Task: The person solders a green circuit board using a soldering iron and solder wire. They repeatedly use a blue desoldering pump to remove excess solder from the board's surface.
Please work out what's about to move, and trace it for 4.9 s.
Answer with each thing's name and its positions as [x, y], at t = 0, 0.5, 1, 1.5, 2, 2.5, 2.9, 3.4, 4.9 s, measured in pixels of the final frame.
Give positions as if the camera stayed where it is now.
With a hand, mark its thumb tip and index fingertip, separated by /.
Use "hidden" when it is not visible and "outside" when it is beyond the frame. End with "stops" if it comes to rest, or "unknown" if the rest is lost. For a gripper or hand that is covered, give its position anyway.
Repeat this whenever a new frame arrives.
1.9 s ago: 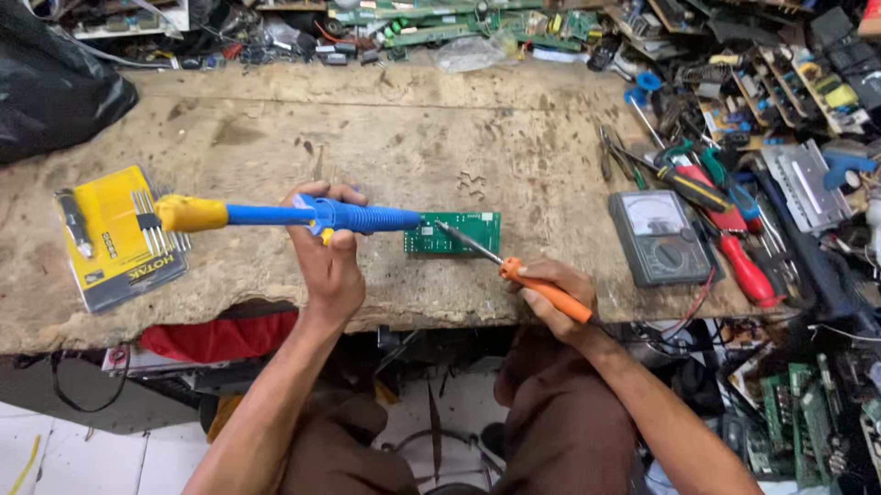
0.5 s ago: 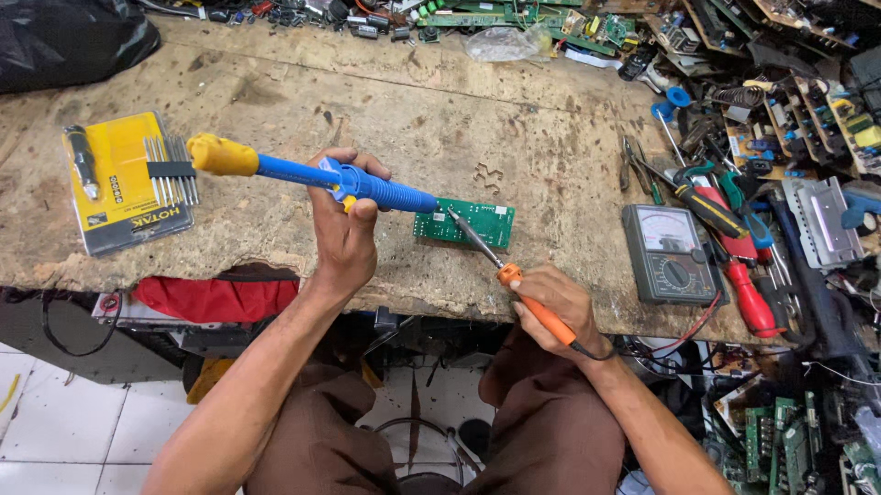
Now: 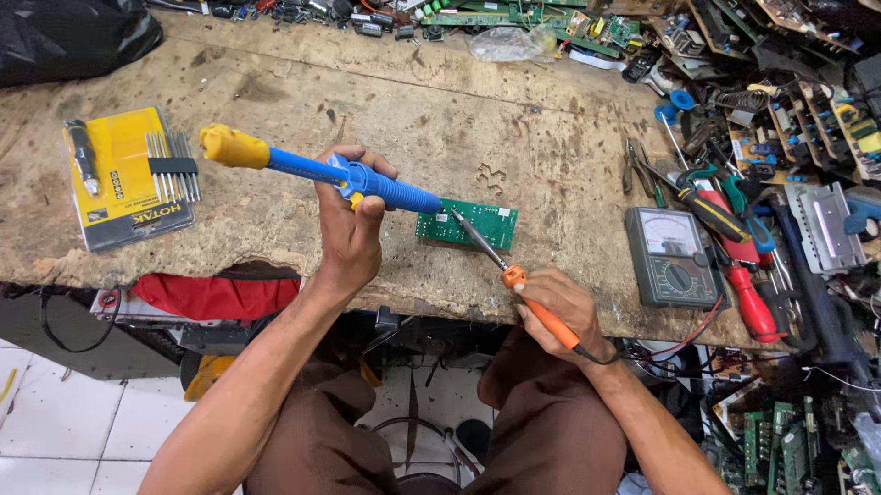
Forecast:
blue desoldering pump with yellow plunger: [366, 182] [369, 182] [370, 190] [368, 194] [369, 191] [364, 187] [365, 184] [372, 167] [438, 117]
left hand: [374, 201]/[357, 153] [375, 201]/[360, 154] [376, 208]/[360, 162] [374, 214]/[359, 167] [371, 208]/[358, 165] [372, 204]/[357, 160] [372, 202]/[358, 158] [376, 178]/[367, 138] [450, 114]/[448, 76]

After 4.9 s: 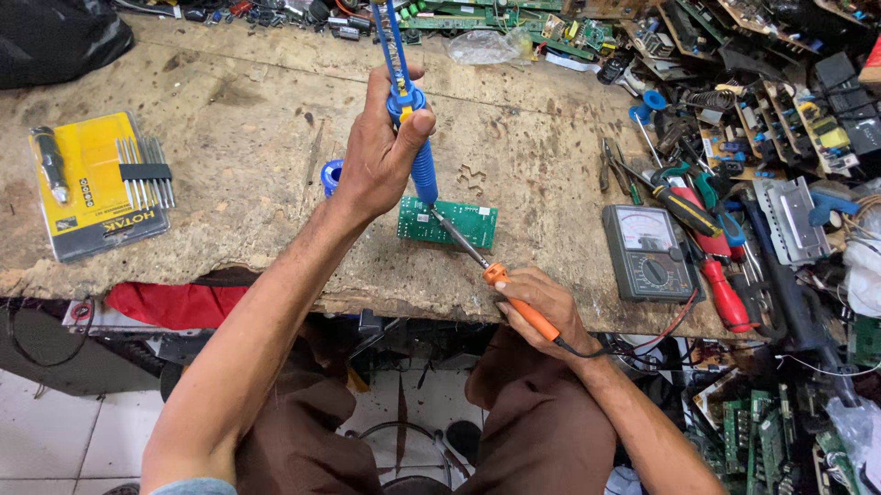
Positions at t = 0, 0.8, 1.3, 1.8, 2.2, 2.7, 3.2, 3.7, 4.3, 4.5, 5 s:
blue desoldering pump with yellow plunger: [410, 117] [414, 117] [425, 129] [345, 129] [288, 160] [295, 173] stops
orange-handled soldering iron: [496, 275] [496, 274] [496, 275] [532, 251] [532, 244] [500, 183] [529, 254] [517, 255] [514, 257] [513, 258] [535, 253]
left hand: [422, 114]/[421, 77] [431, 116]/[427, 78] [448, 131]/[437, 104] [401, 139]/[354, 88] [330, 160]/[297, 132] [421, 232]/[421, 198] [429, 224]/[430, 195] [432, 226]/[435, 199] [433, 226]/[436, 197] [433, 226]/[436, 197] [318, 168]/[311, 128]
right hand: [500, 304]/[499, 289] [502, 304]/[498, 289] [500, 304]/[498, 289] [526, 290]/[529, 264] [523, 277]/[528, 254] [482, 226]/[489, 194] [546, 266]/[544, 252] [532, 266]/[530, 252] [524, 271]/[528, 255] [520, 275]/[525, 257] [549, 270]/[550, 252]

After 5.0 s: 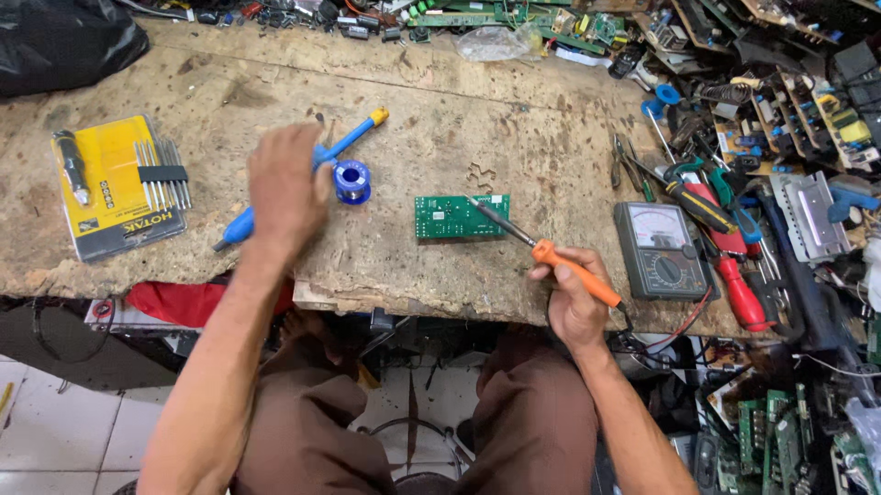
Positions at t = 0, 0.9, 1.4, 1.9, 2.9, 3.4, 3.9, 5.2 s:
blue desoldering pump with yellow plunger: [307, 175] [444, 323] [430, 282] [452, 316] [405, 202] [405, 200] [406, 200] [359, 146]
orange-handled soldering iron: [545, 252] [573, 246] [641, 202] [517, 228] [551, 208] [542, 210] [543, 201] [545, 198]
left hand: [329, 168]/[322, 129] [461, 319]/[484, 302] [424, 286]/[438, 266] [461, 314]/[488, 282] [417, 217]/[414, 196] [417, 217]/[413, 195] [418, 216]/[413, 194] [362, 156]/[348, 111]
right hand: [560, 268]/[561, 251] [614, 295]/[589, 255] [683, 263]/[665, 219] [533, 275]/[524, 242] [577, 198]/[566, 201] [567, 200]/[556, 202] [567, 187]/[555, 193] [566, 177]/[553, 186]

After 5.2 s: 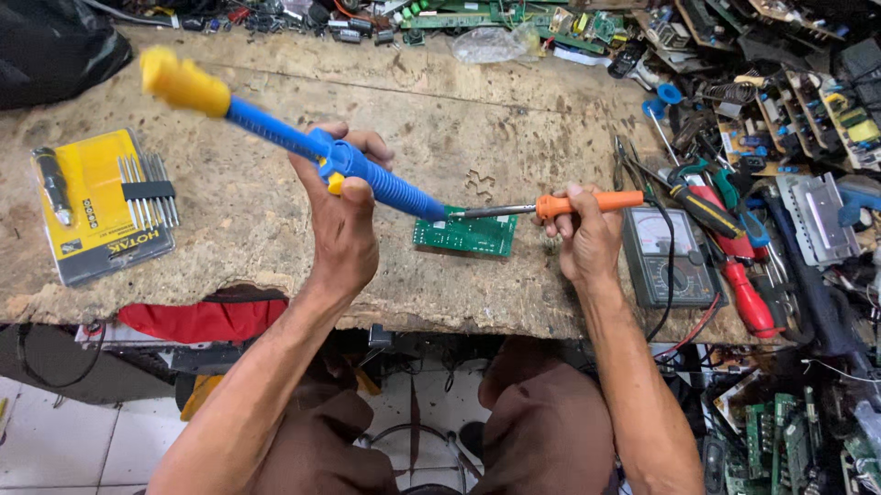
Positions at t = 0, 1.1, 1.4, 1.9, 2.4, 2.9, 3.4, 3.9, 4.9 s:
blue desoldering pump with yellow plunger: [352, 168] [375, 193] [387, 207] [385, 206] [383, 204] [369, 198] [374, 197] [376, 197] [340, 214]
orange-handled soldering iron: [548, 208] [545, 215] [544, 220] [544, 222] [547, 211] [546, 208] [545, 208] [546, 209] [620, 216]
left hand: [356, 180]/[340, 129] [377, 209]/[364, 161] [394, 231]/[376, 168] [389, 228]/[374, 169] [388, 227]/[372, 168] [377, 223]/[359, 158] [377, 224]/[361, 156] [380, 224]/[363, 157] [367, 240]/[337, 169]
right hand: [570, 186]/[556, 195] [558, 213]/[556, 207] [563, 229]/[562, 220] [560, 234]/[559, 227] [569, 216]/[560, 205] [571, 208]/[559, 199] [570, 207]/[558, 198] [571, 208]/[558, 198] [660, 233]/[641, 217]

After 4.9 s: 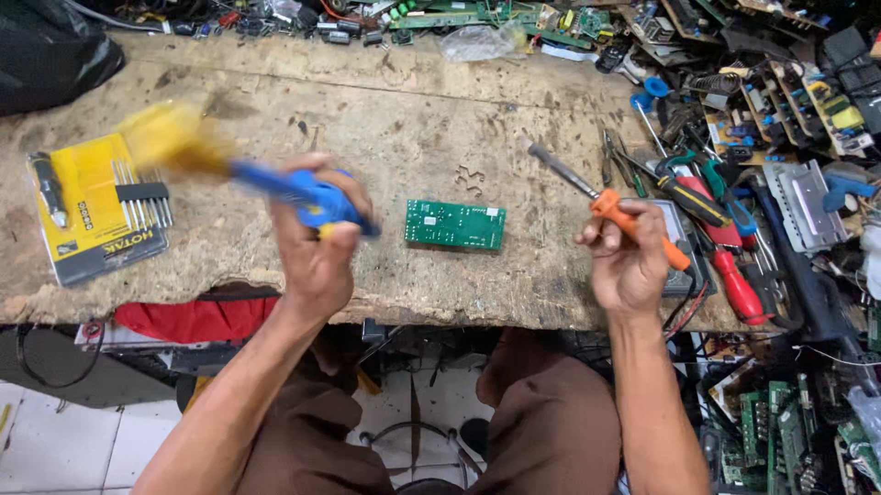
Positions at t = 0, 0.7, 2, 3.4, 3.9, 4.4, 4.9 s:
blue desoldering pump with yellow plunger: [325, 203] [445, 287] [281, 170] stops
orange-handled soldering iron: [606, 205] [538, 212] [546, 238] [534, 239] [532, 239] [551, 235] [546, 240]
left hand: [351, 228]/[322, 160] [466, 292]/[482, 268] [435, 232]/[431, 207] [436, 230]/[441, 206] [434, 231]/[440, 205] [438, 245]/[433, 202] [427, 254]/[428, 195]
right hand: [645, 221]/[626, 206] [556, 252]/[543, 218] [575, 236]/[563, 229] [554, 237]/[547, 230] [551, 244]/[546, 234] [577, 235]/[566, 228] [572, 237]/[564, 233]

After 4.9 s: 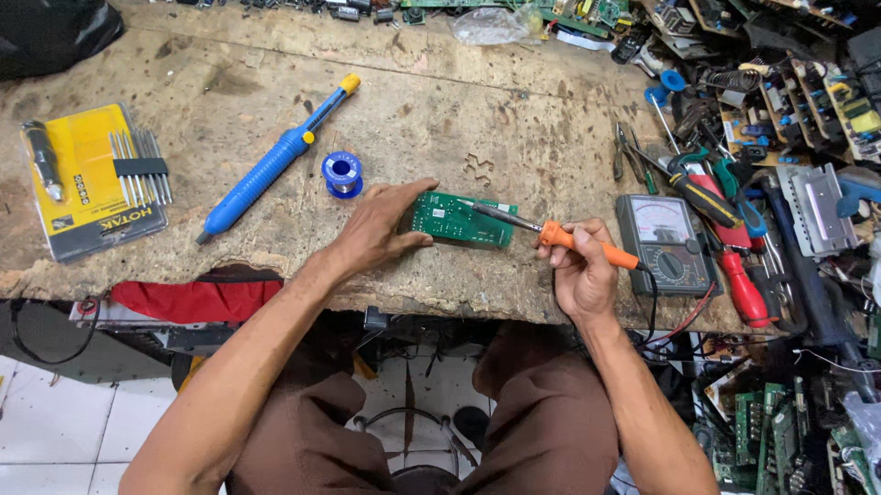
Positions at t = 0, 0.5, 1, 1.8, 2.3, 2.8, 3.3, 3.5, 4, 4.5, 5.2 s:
orange-handled soldering iron: [552, 234] [545, 234] [542, 238] [545, 238] [539, 238] [548, 236] [544, 239] [544, 240] [546, 246] [538, 246] [558, 236]
right hand: [579, 232]/[571, 227] [571, 233]/[562, 229] [563, 234]/[558, 232] [567, 239]/[562, 235] [558, 242]/[556, 236] [571, 238]/[566, 235] [564, 240]/[560, 236] [563, 243]/[561, 240] [564, 255]/[561, 248] [555, 256]/[553, 250] [576, 244]/[575, 238]

